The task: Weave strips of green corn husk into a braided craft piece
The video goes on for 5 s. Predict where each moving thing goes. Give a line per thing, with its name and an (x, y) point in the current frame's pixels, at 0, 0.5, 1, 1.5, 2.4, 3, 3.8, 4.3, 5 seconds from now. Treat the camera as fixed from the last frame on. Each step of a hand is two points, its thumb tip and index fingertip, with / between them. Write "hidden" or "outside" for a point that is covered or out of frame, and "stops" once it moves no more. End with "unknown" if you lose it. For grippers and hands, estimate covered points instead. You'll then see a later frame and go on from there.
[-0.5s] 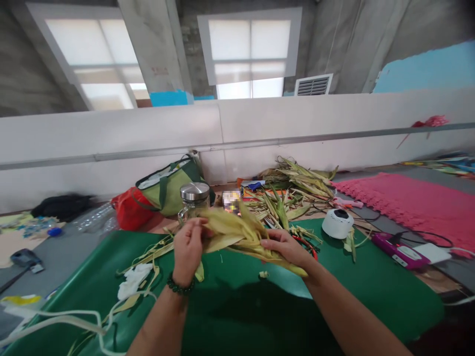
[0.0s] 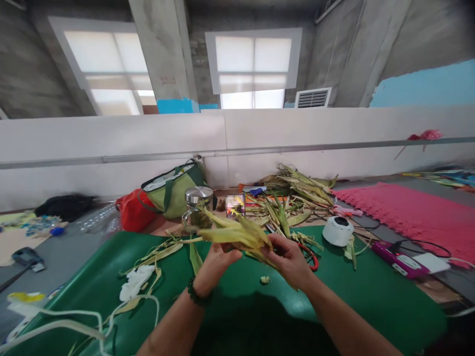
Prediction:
pale yellow corn husk bunch: (241, 235) (243, 255) (261, 274) (251, 267) (235, 246) (231, 246) (235, 250) (239, 254) (241, 254)
scissors with red and yellow handles: (309, 256) (309, 256) (309, 256) (309, 256) (289, 249) (287, 246) (298, 251) (330, 268) (319, 275)
left hand: (244, 250)/(239, 240) (245, 257)/(236, 249) (225, 250)/(231, 249) unknown
right hand: (260, 247)/(257, 246) (266, 233)/(266, 239) (271, 231)/(269, 242) (262, 240)/(259, 244) (296, 258)/(294, 250) (290, 257)/(292, 263) (304, 258)/(298, 239) (346, 292)/(312, 256) (314, 302)/(294, 261)

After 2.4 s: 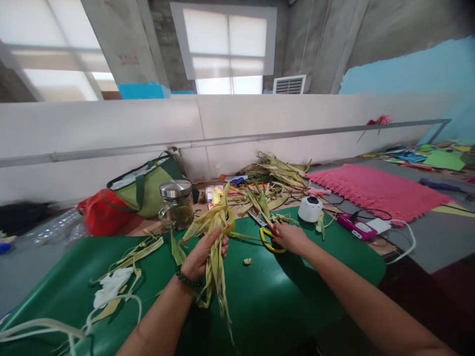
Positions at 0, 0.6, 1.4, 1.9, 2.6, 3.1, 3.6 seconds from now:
pale yellow corn husk bunch: (215, 235) (211, 237) (215, 240) (219, 243) (220, 243) (228, 248) (227, 250)
scissors with red and yellow handles: (269, 231) (267, 229) (277, 232) (303, 242) (293, 250) (283, 261) (279, 263)
left hand: (224, 223)/(229, 230) (222, 226)/(226, 226) (225, 233)/(232, 231) (230, 238)/(237, 232) (233, 240)/(239, 239) (243, 254)/(244, 265) (242, 257)/(244, 267)
right hand: (275, 239)/(274, 232) (270, 239)/(272, 244) (282, 238)/(276, 222) (313, 260)/(287, 235) (287, 274)/(272, 242) (274, 287)/(267, 263) (260, 265)/(272, 272)

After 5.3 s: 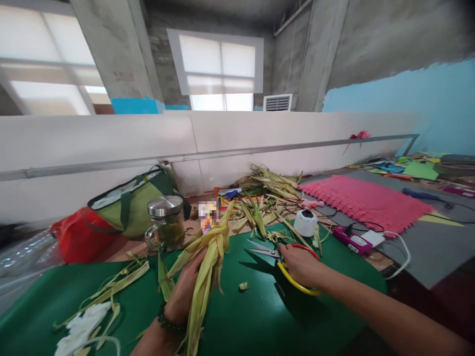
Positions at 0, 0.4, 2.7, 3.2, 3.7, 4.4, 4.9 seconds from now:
green corn husk bunch: hidden hidden hidden (251, 183) (259, 158) (215, 242) (225, 252)
left hand: (217, 259)/(216, 248) (220, 261)/(219, 237) unknown
right hand: (287, 266)/(282, 257) (288, 268)/(272, 247) (250, 189)/(251, 189) (252, 188)/(254, 185) (258, 148)/(257, 150) (223, 265)/(224, 230) (239, 253)/(233, 251)

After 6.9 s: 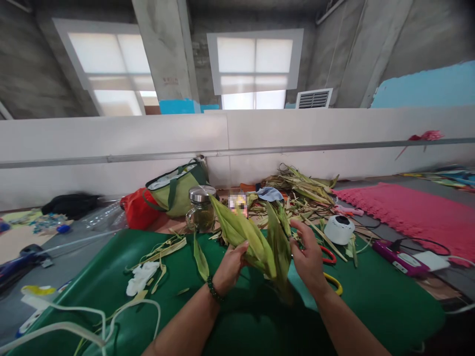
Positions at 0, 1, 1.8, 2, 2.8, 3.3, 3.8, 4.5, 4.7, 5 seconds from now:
scissors with red and yellow handles: (325, 265) (325, 265) (325, 265) (325, 265) (325, 265) (304, 259) (364, 296) (374, 316) (360, 318) (345, 306)
green corn husk bunch: (261, 245) (266, 235) (250, 237) (252, 235) (271, 247) (262, 241) (252, 226) (261, 237) (266, 239) (269, 249)
left hand: (253, 239)/(254, 239) (245, 233)/(246, 239) (249, 237)/(247, 236) (249, 237)/(250, 233) (265, 260)/(263, 249) (277, 259)/(276, 247) (265, 240)/(260, 232) (269, 259)/(270, 250) (273, 263)/(276, 254) (280, 273)/(282, 267)
right hand: (288, 238)/(287, 224) (276, 239)/(275, 248) (263, 244)/(270, 219) (274, 243)/(269, 240) (285, 238)/(281, 242) (324, 277)/(304, 252) (358, 292)/(338, 272) (362, 328)/(330, 302) (368, 345)/(329, 296) (333, 311)/(320, 308)

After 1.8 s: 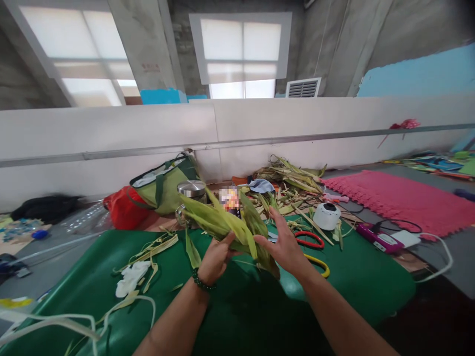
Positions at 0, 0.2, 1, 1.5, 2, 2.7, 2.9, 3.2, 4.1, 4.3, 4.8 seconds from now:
scissors with red and yellow handles: (304, 249) (304, 249) (304, 249) (295, 246) (348, 276) (358, 293) (345, 297) (332, 287) (344, 295) (341, 294) (344, 292)
green corn husk bunch: (241, 229) (243, 228) (262, 238) (253, 233) (242, 219) (252, 229) (257, 231) (260, 241) (268, 243) (269, 243) (275, 236)
left hand: (240, 230)/(239, 229) (240, 230)/(242, 226) (256, 251)/(255, 240) (268, 249)/(267, 238) (256, 232)/(251, 224) (260, 250)/(262, 241) (265, 253)/(267, 245) (271, 262)/(273, 256) (283, 268)/(281, 266) (285, 272)/(276, 272) (278, 268)/(274, 263)
right hand: (254, 236)/(261, 211) (265, 234)/(260, 231) (275, 228)/(272, 233) (313, 261)/(295, 240) (343, 273)/(325, 257) (346, 305)/(319, 284) (351, 320)/(317, 279) (321, 293)/(309, 291) (347, 305)/(330, 306) (335, 301)/(327, 307) (323, 292)/(336, 303)

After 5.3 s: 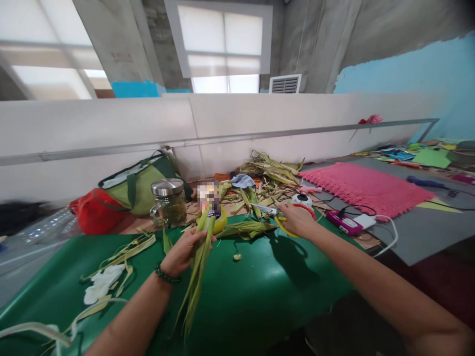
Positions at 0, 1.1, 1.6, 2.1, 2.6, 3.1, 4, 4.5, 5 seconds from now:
scissors with red and yellow handles: (282, 216) (270, 213) stops
green corn husk bunch: (246, 230) (249, 220) (223, 247) (214, 244) (230, 222) (264, 225) stops
cut green corn husk leaves: (200, 259) (195, 257) (201, 285) (202, 280) (200, 273) (216, 266) (220, 243) (229, 241) (236, 244)
left hand: (214, 233)/(210, 233) (208, 234)/(204, 233) (215, 238)/(212, 238) (208, 232)/(209, 230) (201, 227)/(204, 232) (206, 226)/(217, 225) (195, 238)/(191, 216) (215, 226)/(220, 228) (226, 228)/(225, 234)
right hand: (286, 218)/(279, 210) (256, 231)/(267, 236) (236, 258)/(247, 262) (232, 258)/(234, 254) (246, 235)/(248, 230) (212, 273)/(217, 259) (226, 229)/(238, 242) (230, 225)/(240, 239) (234, 220)/(233, 227)

